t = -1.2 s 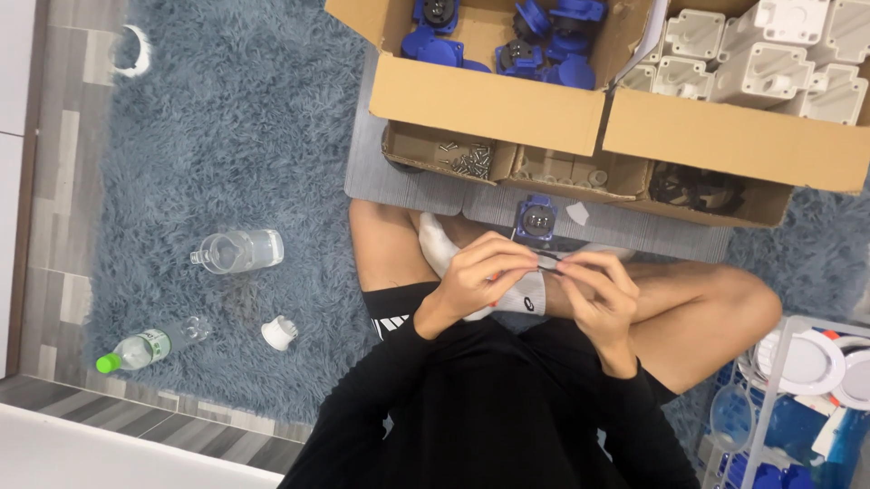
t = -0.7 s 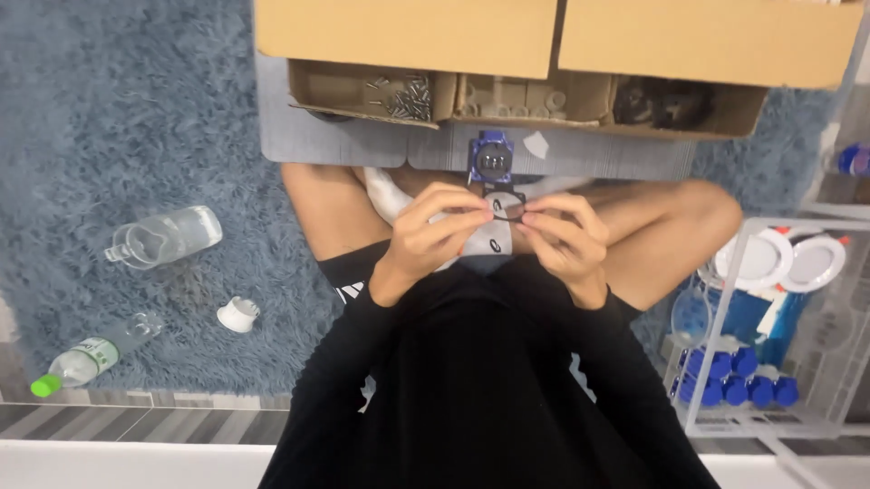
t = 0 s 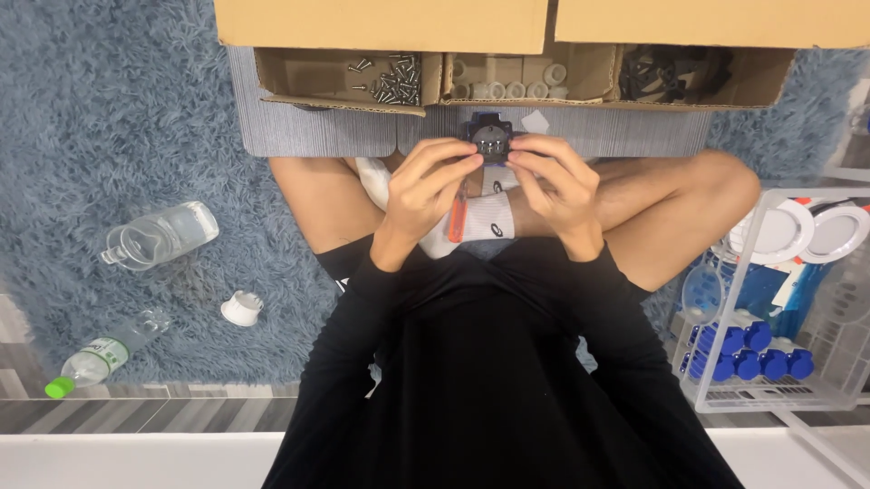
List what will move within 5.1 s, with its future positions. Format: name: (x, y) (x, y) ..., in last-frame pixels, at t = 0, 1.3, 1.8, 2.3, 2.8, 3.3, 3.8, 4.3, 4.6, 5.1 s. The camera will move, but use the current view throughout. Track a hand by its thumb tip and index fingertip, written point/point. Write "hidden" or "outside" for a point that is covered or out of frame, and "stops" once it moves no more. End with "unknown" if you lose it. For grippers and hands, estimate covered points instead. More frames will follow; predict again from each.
black rubber gasket: (493, 144) (495, 152) (495, 149) (495, 150) (495, 150) (505, 175) (497, 192) (481, 195) (464, 192) (464, 200)
blue and black power socket: (492, 139) (493, 154) (493, 151) (494, 151) (494, 154) (504, 185) (497, 207) (483, 206) (469, 202) (465, 211)
left hand: (466, 158)/(482, 159) (475, 168)/(477, 172) (491, 172)/(478, 123) (493, 169)/(482, 123) (495, 171)/(483, 134) (504, 200)/(496, 168) (481, 193)/(477, 187) (468, 208)/(453, 198) (458, 213)/(437, 183) (468, 231)/(451, 183)
right hand: (509, 155)/(508, 152) (513, 165)/(509, 164) (516, 164)/(509, 162) (513, 164)/(509, 163) (520, 158)/(516, 145) (525, 163)/(523, 156) (518, 182)/(511, 180) outside outside outside

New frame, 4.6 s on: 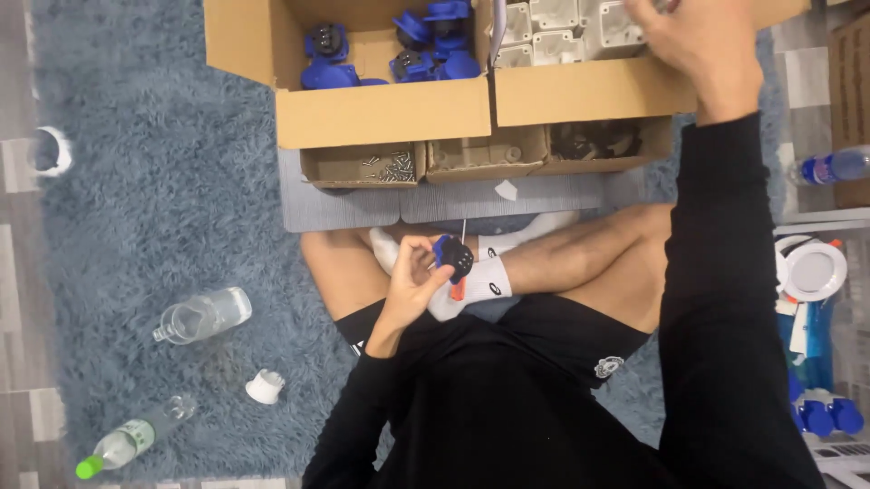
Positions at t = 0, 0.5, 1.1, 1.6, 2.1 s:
blue and black power socket: (454, 257) (455, 263) (440, 250) (475, 261) (474, 258)
white plastic socket housing: (620, 27) (640, 25) (495, 254) (488, 251) (486, 255)
left hand: (450, 274)/(431, 251) (459, 289)/(442, 250) (458, 273)/(440, 227) (483, 284)/(472, 244) (483, 290)/(469, 232)
right hand: outside (637, 31)/outside (500, 280)/(496, 229) (487, 276)/(477, 230) (483, 275)/(476, 234)

